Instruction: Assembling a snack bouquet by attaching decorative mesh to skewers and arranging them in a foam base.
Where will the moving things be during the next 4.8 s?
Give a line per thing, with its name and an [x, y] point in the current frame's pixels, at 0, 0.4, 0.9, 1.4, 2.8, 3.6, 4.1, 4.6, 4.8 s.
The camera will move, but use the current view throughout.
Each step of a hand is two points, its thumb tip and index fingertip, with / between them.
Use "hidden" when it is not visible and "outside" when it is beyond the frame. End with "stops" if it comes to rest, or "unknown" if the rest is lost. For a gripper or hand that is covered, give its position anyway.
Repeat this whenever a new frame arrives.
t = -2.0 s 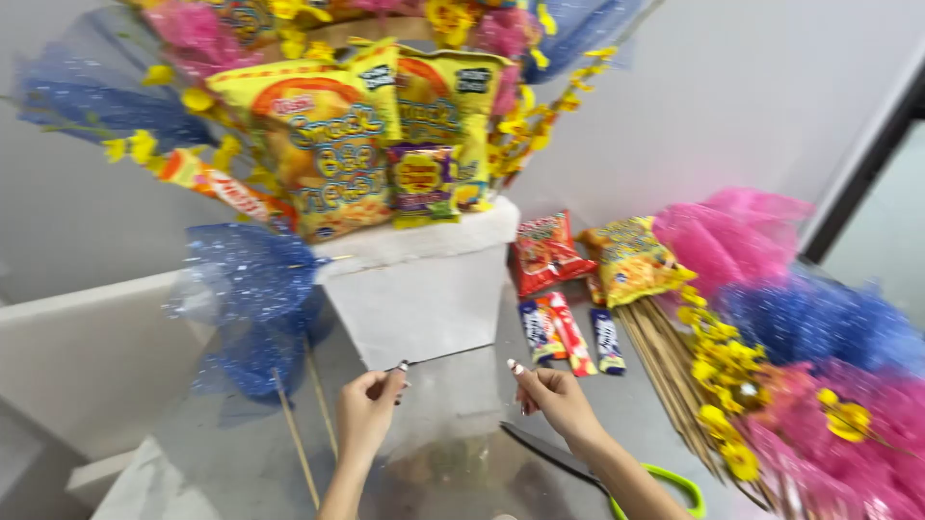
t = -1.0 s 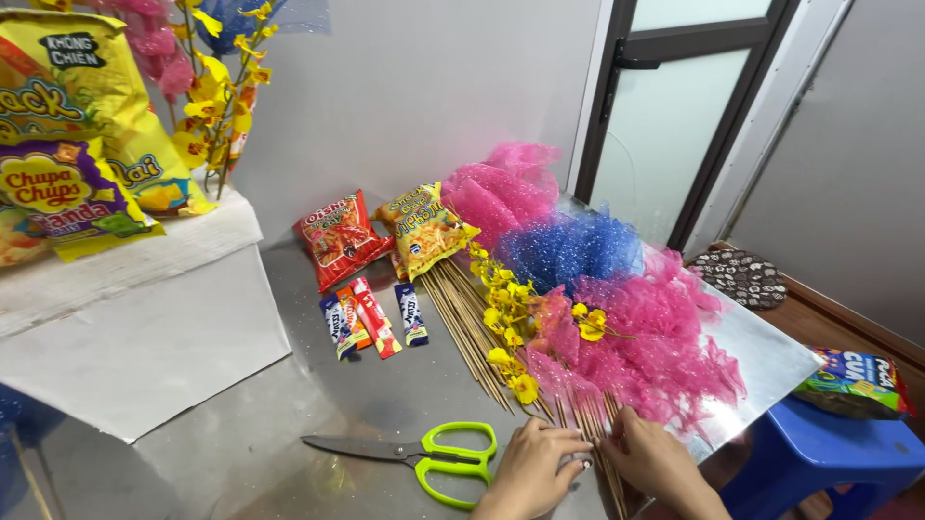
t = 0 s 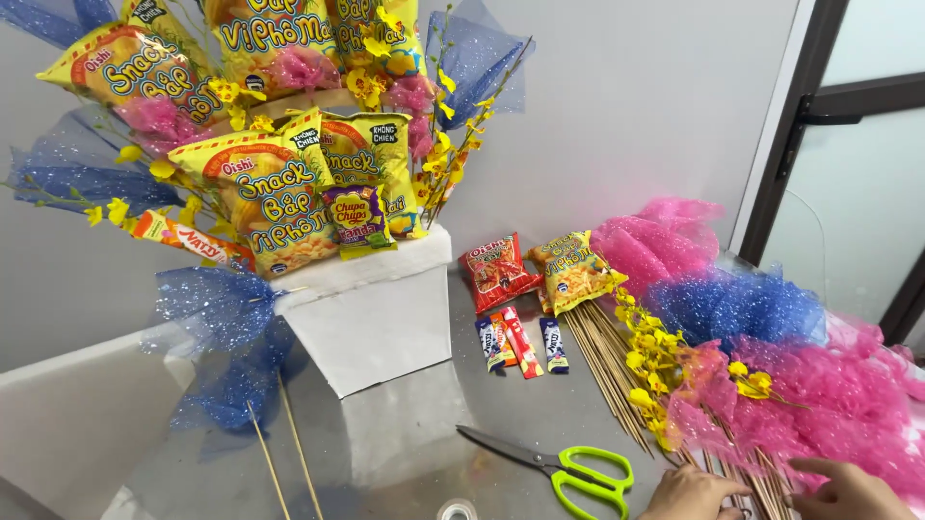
wooden skewer: hidden [870, 490] [745, 485] [671, 454] [669, 329] [697, 339] [647, 342] [595, 392] [580, 415]
blue glitter mesh piece: hidden hidden hidden hidden [738, 298] [750, 274] [722, 278] [661, 338] [649, 364]
left hand: [737, 512]/[752, 491] [755, 479]/[760, 472] [713, 431]/[716, 425] [635, 380]/[630, 375] [695, 310]/[694, 323] [721, 304]/[711, 296] [673, 318]/[666, 310] [619, 376]/[613, 360] [588, 376]/[596, 403]
right hand: [791, 501]/[788, 464] outside/[893, 502] [747, 509]/outside [688, 483]/[688, 495] [765, 301]/[771, 309] [784, 262]/[789, 273] [759, 283]/[704, 290] [650, 364]/[645, 360] [650, 384]/[648, 378]

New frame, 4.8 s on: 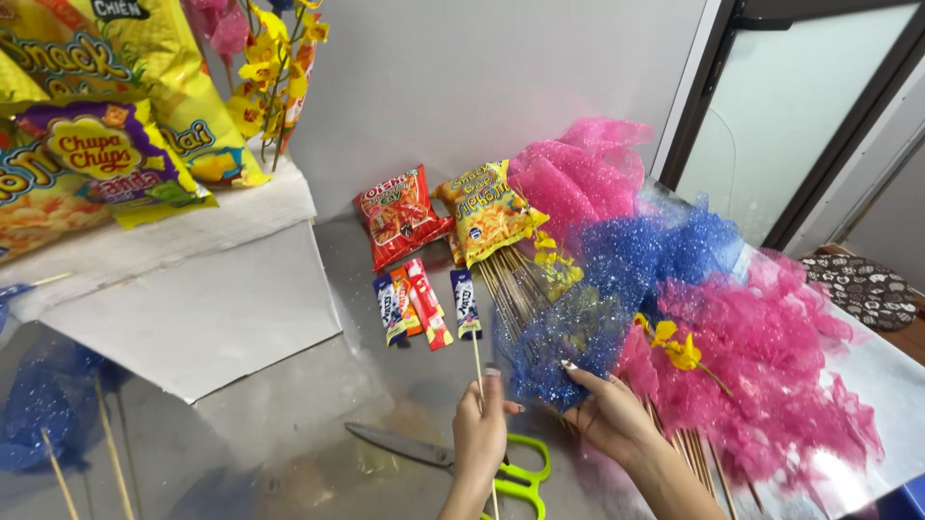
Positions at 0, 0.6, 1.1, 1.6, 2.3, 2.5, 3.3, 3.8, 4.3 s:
wooden skewer: [484, 422] [506, 468] [492, 450] [449, 442] [444, 446] [440, 451] [435, 470] [426, 463] [446, 460]
blue glitter mesh piece: [567, 344] [531, 359] [507, 350] [439, 342] [441, 335] [434, 338] [433, 351] [427, 354] [440, 351]
left hand: [493, 371]/[504, 401] [510, 455]/[529, 477] [495, 439]/[513, 458] [421, 385]/[429, 382] [434, 403]/[446, 380] [435, 402]/[427, 377] [437, 416]/[431, 411] [428, 410]/[424, 397] [433, 410]/[437, 402]
right hand: [568, 370]/[565, 361] [538, 385]/[518, 370] [509, 380]/[504, 362] [456, 380]/[456, 362] [457, 386]/[459, 370] [452, 389]/[450, 373] [452, 385]/[455, 386] [453, 404]/[450, 393] [456, 400]/[460, 387]

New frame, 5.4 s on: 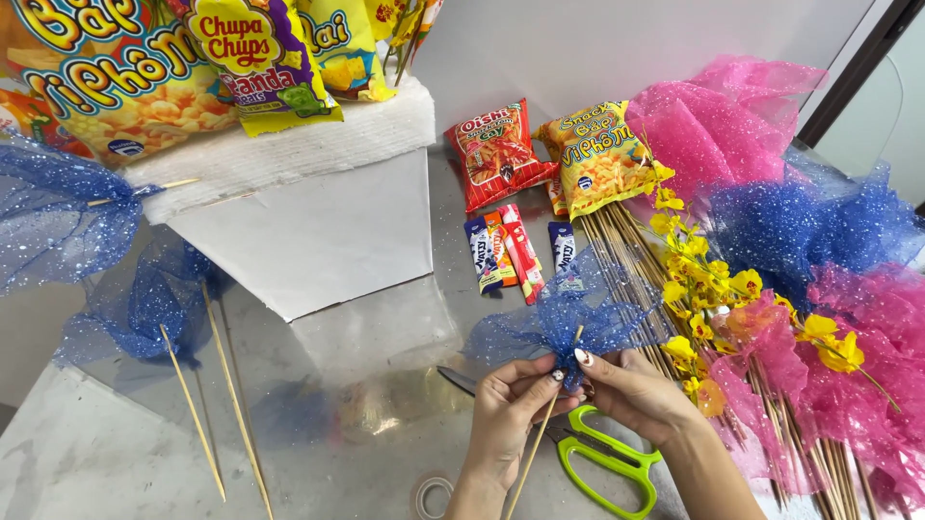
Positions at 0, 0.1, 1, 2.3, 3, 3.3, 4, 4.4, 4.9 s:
wooden skewer: [542, 429] [546, 430] [545, 441] outside outside [286, 518] [290, 511] [312, 508] [341, 511]
blue glitter mesh piece: [561, 325] [565, 326] [595, 324] [533, 395] [481, 426] [479, 424] [482, 408] [475, 383] [518, 344]
left hand: [558, 379]/[558, 364] [564, 382]/[563, 367] [559, 378]/[559, 385] [443, 465]/[432, 472] [407, 478]/[396, 479] [406, 473]/[394, 473] [410, 474]/[399, 473] [413, 440]/[396, 443] [445, 437]/[435, 449]
right hand: [581, 361]/[574, 366] [584, 362]/[572, 369] [583, 372]/[569, 355] [586, 383]/[575, 361] [530, 423]/[511, 387] [513, 422]/[488, 382] [472, 333]/[485, 331] [546, 316]/[555, 365] [514, 352]/[470, 355]

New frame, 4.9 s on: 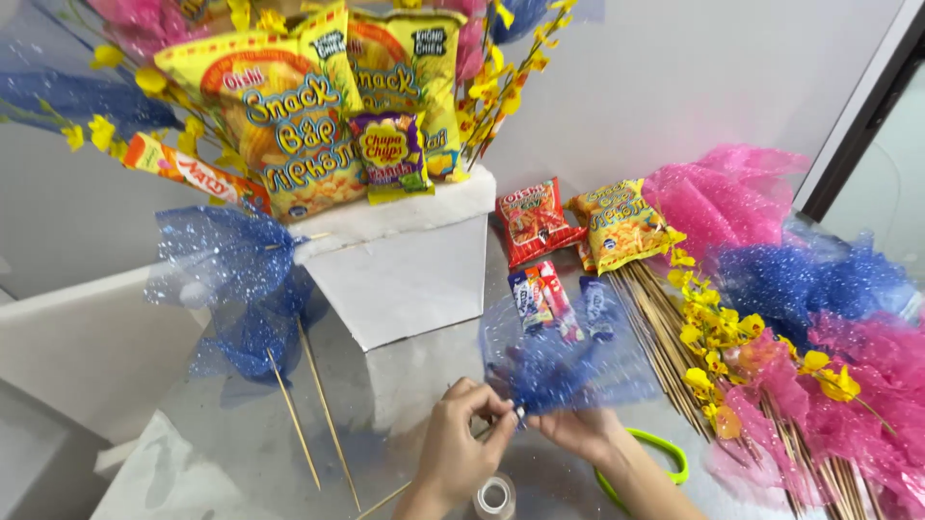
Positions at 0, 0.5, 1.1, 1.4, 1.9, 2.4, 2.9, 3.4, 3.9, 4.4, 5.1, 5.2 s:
wooden skewer: [434, 465] [356, 377] [352, 288] [381, 278] [411, 267] [422, 267] [430, 292] [458, 349] [479, 354] [528, 298] [572, 286] [575, 286]
blue glitter mesh piece: [561, 354] [566, 377] [551, 255] [557, 169] [536, 136] [539, 143] [555, 170] [622, 248] [648, 257] [666, 195] [710, 193] [718, 193]
blue glitter mesh piece: hidden hidden hidden hidden hidden hidden hidden hidden hidden [832, 273] outside outside
left hand: [509, 416]/[502, 423] [452, 370]/[450, 368] [435, 259]/[439, 258] [452, 221]/[447, 222] [456, 207]/[454, 206] [465, 210]/[462, 212] [476, 237]/[472, 240] [520, 297]/[514, 301] [543, 301]/[536, 307] [564, 267]/[561, 269] [604, 262]/[601, 265] [607, 261]/[605, 263]
right hand: [557, 366]/[521, 369] [641, 280]/[574, 278] [667, 291]/[627, 289] [640, 314]/[606, 303] [588, 334]/[566, 328] [580, 344]/[557, 341] [575, 340]/[553, 336] [646, 349]/[631, 322] [746, 330]/[730, 310] [772, 314]/[764, 276] outside outside

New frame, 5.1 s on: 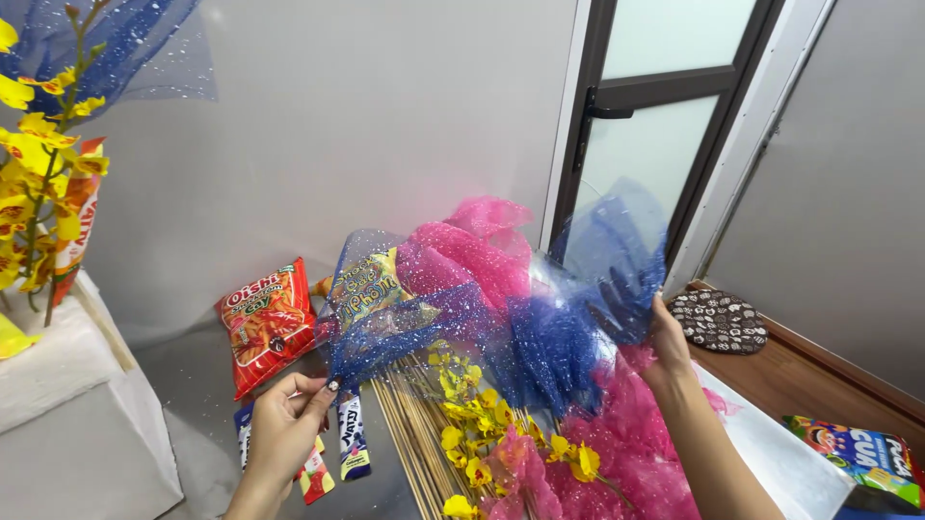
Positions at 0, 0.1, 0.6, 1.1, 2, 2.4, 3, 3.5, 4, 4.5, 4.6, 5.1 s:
wooden skewer: [289, 438] [294, 436] [382, 412] [415, 435] outside outside outside outside outside outside outside outside
blue glitter mesh piece: [405, 306] [412, 305] [513, 334] [543, 328] [521, 345] [510, 354] stops
blue glitter mesh piece: [619, 263] [640, 256] [657, 256] [662, 269] [535, 334] [422, 445] [362, 474] [327, 490] [329, 498] outside outside outside
left hand: [331, 389]/[328, 393] [334, 387]/[333, 389] [441, 356]/[436, 349] [492, 354]/[491, 338] [468, 453]/[466, 444] outside/[369, 515] outside outside outside outside outside outside
right hand: [651, 294]/[637, 279] [662, 288]/[648, 270] [697, 284]/[678, 269] [713, 298]/[697, 295] [581, 376]/[558, 358] [491, 468]/[445, 474] outside/[360, 507] outside/[341, 504] outside outside outside outside

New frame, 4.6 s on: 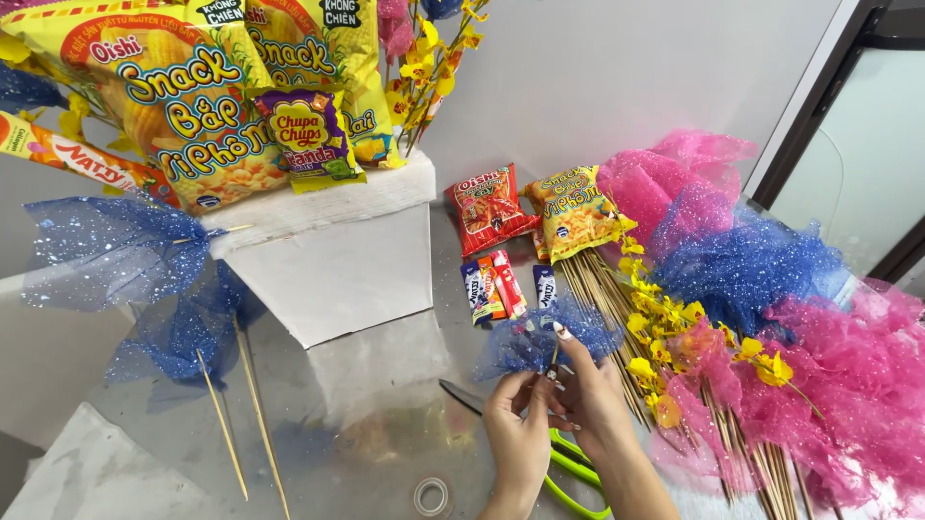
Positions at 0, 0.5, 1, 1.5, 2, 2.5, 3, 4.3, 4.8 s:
wooden skewer: [541, 419] [521, 488] [523, 507] [527, 505] [534, 496] [524, 503] [512, 508] [518, 513] [522, 514]
blue glitter mesh piece: [549, 341] [529, 388] [535, 410] [540, 402] [555, 410] [546, 414] [539, 416] [537, 405] [534, 412]
left hand: [545, 377]/[550, 378] [528, 447]/[533, 451] [528, 458]/[534, 468] [529, 456]/[535, 469] [534, 450]/[529, 457] [533, 459]/[530, 460] [526, 462]/[525, 466] [532, 460]/[526, 467] [533, 460]/[529, 460]
right hand: [568, 335]/[559, 360] [576, 381]/[555, 386] [566, 462]/[544, 417] [592, 481]/[587, 466] [622, 489]/[633, 472] [565, 476]/[550, 478] [559, 475]/[551, 495] [565, 467]/[550, 459] [559, 452]/[572, 445]

